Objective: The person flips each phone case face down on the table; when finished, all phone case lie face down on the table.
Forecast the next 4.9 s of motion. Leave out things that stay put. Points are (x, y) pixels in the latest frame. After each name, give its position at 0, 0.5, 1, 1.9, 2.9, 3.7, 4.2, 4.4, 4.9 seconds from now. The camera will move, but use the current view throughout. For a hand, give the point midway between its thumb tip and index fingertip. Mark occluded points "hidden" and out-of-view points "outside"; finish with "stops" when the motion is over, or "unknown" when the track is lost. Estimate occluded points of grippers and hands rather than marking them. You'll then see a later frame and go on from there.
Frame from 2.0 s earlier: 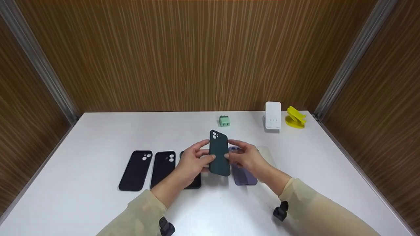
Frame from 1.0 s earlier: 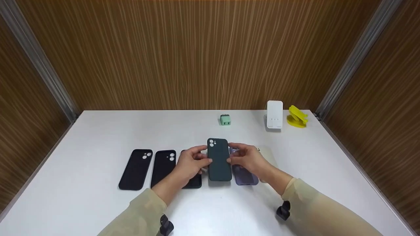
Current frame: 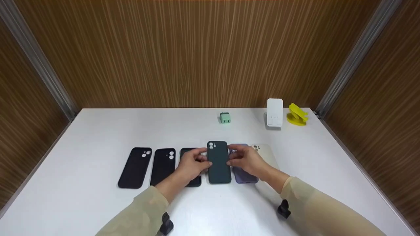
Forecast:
left hand: (213, 154) (214, 155) (215, 155) (214, 155) (214, 154) (187, 148) (186, 156) (185, 158) (186, 161)
right hand: (231, 153) (230, 153) (230, 153) (230, 155) (230, 155) (221, 151) (203, 157) stops

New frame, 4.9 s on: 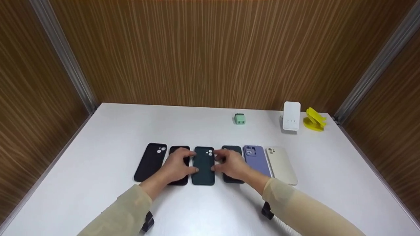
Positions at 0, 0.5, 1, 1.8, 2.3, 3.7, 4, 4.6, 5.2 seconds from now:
left hand: (200, 160) (201, 161) (201, 162) (201, 162) (201, 162) (205, 159) (206, 157) stops
right hand: (216, 158) (216, 159) (216, 160) (215, 159) (215, 155) (214, 153) (214, 152) (212, 149) (211, 149)

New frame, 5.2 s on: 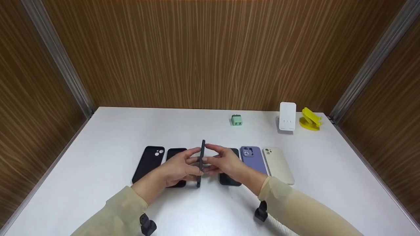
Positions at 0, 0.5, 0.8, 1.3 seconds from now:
left hand: (206, 158) (204, 154) (201, 152) (200, 151)

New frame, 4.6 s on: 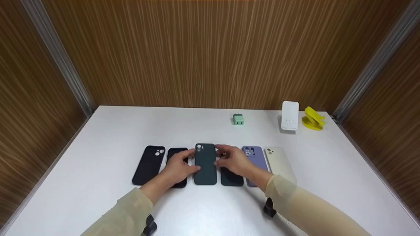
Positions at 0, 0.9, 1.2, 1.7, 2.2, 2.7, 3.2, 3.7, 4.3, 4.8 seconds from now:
left hand: (201, 156) (201, 156) (202, 157) (202, 157) (189, 148) (171, 152) (172, 157) stops
right hand: (218, 152) (218, 156) (218, 156) (218, 156) (214, 151) (193, 153) (190, 158) stops

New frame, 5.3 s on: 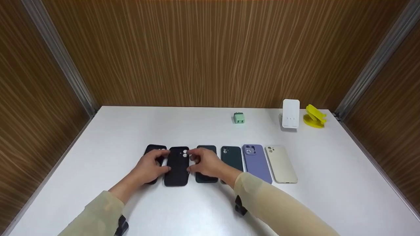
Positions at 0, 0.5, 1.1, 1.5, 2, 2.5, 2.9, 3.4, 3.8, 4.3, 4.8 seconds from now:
black phone case: (177, 166) (177, 165) (179, 163) (180, 163) (180, 163) (181, 163) (184, 163) (188, 163) (190, 161) (189, 156) (184, 153)
left hand: (173, 158) (174, 155) (176, 152) (177, 151) (179, 151) (183, 151) (188, 154) (193, 156) (194, 155) (192, 149) (181, 145)
right hand: (191, 160) (191, 160) (191, 160) (190, 160) (190, 153) (188, 147) (189, 147) (192, 147) (195, 145) (196, 140) (199, 140)

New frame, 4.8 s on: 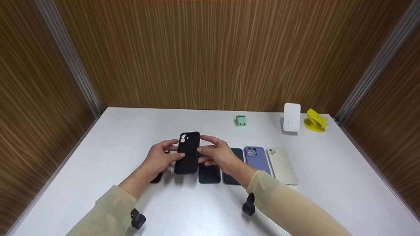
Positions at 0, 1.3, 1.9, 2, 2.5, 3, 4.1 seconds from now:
black phone case: (188, 153) (184, 159) (184, 162) stops
left hand: (185, 145) (180, 153) (180, 155) (180, 155) (180, 155) (179, 155) (156, 147)
right hand: (203, 141) (197, 152) (197, 155) (197, 155) (196, 158) (196, 158) (176, 151)

